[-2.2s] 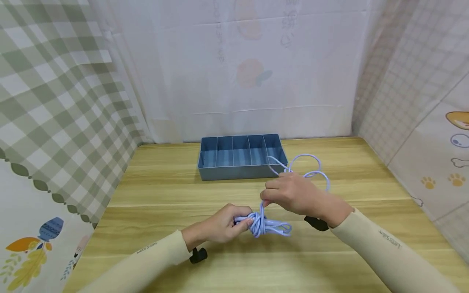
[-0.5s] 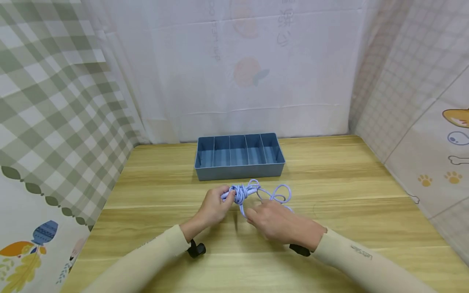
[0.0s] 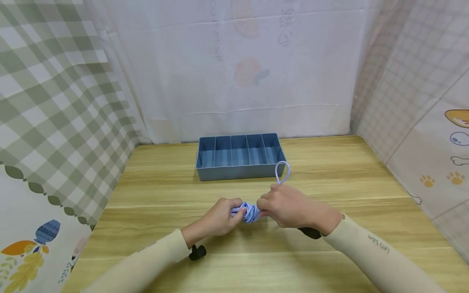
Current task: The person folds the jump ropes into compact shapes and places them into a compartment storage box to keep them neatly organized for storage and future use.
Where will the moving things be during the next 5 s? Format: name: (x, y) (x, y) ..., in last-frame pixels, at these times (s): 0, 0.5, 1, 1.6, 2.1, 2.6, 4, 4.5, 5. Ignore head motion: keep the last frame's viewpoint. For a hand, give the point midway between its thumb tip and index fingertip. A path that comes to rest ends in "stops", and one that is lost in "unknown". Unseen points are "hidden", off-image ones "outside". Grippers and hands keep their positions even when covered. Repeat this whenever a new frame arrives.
light blue jump rope: (250, 213) (255, 235) (257, 228) (235, 181) (231, 181) (228, 180) (229, 189) (245, 207) (262, 231)
left hand: (249, 215) (251, 236) (252, 229) (233, 187) (229, 187) (227, 186) (224, 195) (240, 210) (257, 233)
right hand: (268, 216) (270, 210) (267, 203) (260, 209) (266, 222) (276, 221) (277, 236) (265, 213) (259, 178)

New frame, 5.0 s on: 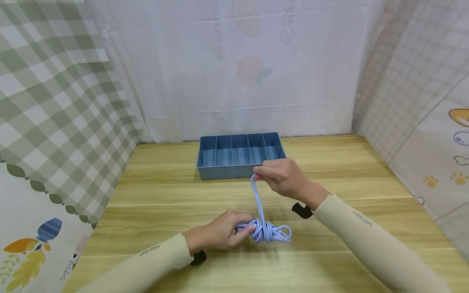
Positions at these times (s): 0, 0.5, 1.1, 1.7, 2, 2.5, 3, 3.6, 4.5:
light blue jump rope: (262, 231) (256, 204) (233, 174) (235, 189) (247, 207) (254, 216) (245, 187) (241, 183) (239, 184)
left hand: (257, 233) (251, 210) (231, 182) (231, 195) (243, 210) (249, 218) (239, 192) stops
right hand: (259, 178) (255, 184) (252, 207) (259, 209) (261, 197) (260, 198) (255, 200) (252, 202) (251, 203)

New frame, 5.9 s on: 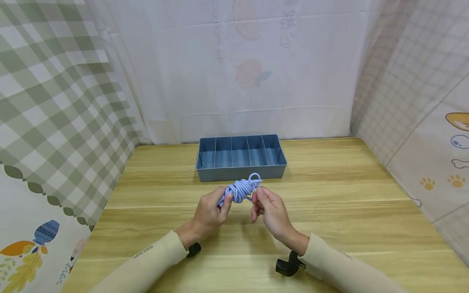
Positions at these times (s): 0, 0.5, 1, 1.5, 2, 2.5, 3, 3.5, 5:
left hand: (236, 196) (236, 201) (235, 206) (236, 203) (238, 205) (242, 203) (243, 203) (243, 203) (234, 195)
right hand: (260, 197) (259, 198) (256, 200) (259, 195) (261, 192) (252, 194) (244, 202) (243, 205) (245, 206)

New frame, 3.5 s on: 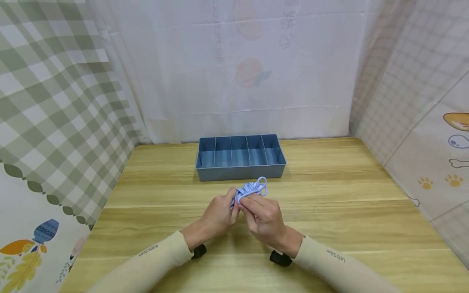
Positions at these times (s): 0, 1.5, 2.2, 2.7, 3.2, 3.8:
light blue jump rope: (248, 190) (240, 185) (234, 182) (232, 179) (232, 177) (225, 171)
left hand: (243, 202) (234, 194) (228, 192) (227, 190) (228, 186) (223, 182)
right hand: (242, 204) (245, 205) (268, 195) (275, 191) (282, 182) (285, 172)

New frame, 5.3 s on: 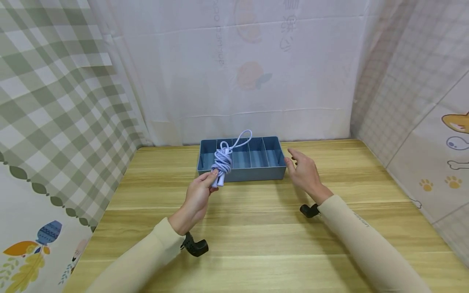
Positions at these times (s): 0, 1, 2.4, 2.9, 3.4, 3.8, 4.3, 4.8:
light blue jump rope: (223, 161) (221, 154) (224, 151) (224, 152) (223, 155) stops
left hand: (222, 172) (222, 162) (226, 155) (225, 159) (223, 162) stops

